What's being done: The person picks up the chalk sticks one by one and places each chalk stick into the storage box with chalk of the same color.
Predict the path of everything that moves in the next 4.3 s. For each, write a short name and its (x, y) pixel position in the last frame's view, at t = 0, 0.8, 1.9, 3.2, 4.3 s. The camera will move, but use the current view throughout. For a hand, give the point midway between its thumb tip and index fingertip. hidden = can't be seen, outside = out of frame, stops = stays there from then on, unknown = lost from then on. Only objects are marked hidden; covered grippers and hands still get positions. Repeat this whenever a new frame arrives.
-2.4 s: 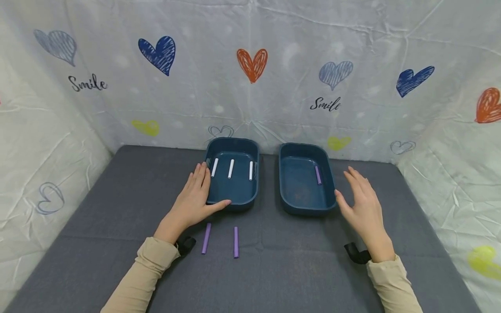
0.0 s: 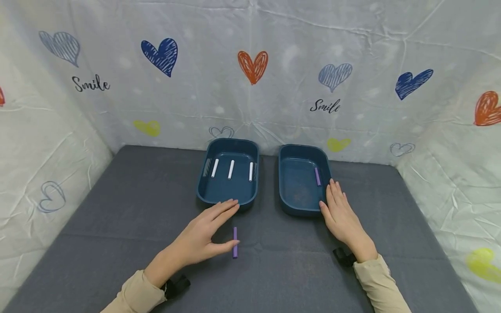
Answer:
purple chalk stick: (235, 242) (235, 242) (244, 243) (274, 235) (299, 226)
left hand: (226, 221) (225, 238) (233, 237) (262, 230) (285, 221)

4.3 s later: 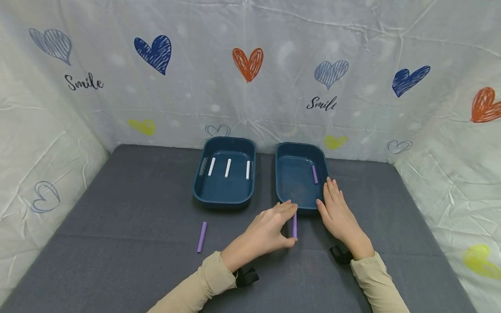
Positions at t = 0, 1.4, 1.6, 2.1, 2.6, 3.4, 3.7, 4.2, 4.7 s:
purple chalk stick: (295, 225) (303, 183) (303, 177) (304, 164) (301, 162) (299, 174) stops
left hand: (282, 220) (289, 180) (289, 176) (290, 163) (288, 160) (285, 175) stops

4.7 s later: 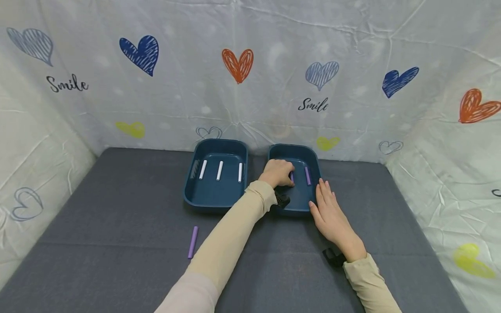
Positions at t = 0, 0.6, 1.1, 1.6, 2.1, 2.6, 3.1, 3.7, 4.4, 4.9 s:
left hand: (278, 178) (278, 178) (282, 172) (283, 166) (285, 161) (264, 161) (230, 165) (194, 194) (184, 224) (183, 237)

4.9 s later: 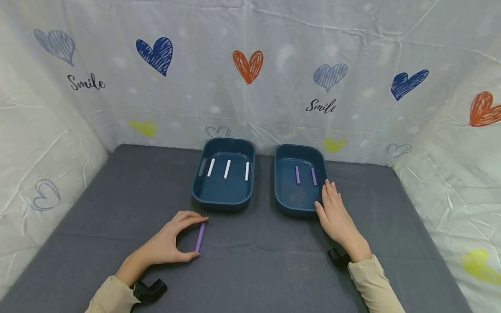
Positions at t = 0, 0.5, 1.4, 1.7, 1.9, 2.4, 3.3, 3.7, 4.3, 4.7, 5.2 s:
purple chalk stick: (200, 237) (200, 237) (202, 234) (204, 232) (204, 230) (211, 226) (227, 228) (237, 229) (249, 231) (257, 229) (265, 218)
left hand: (191, 232) (191, 233) (193, 231) (194, 228) (195, 226) (201, 223) (216, 224) (225, 226) (237, 228) (245, 225) (254, 216)

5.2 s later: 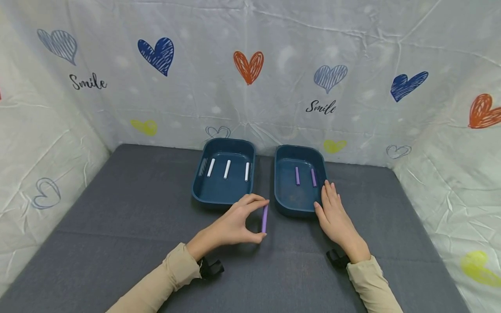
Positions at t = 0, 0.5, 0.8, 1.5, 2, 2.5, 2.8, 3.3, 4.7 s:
purple chalk stick: (265, 218) (272, 206) (278, 198) (286, 181) (288, 173) (288, 169) (288, 166) (289, 165) hidden
left hand: (253, 216) (260, 204) (266, 196) (273, 178) (276, 170) (276, 167) stops

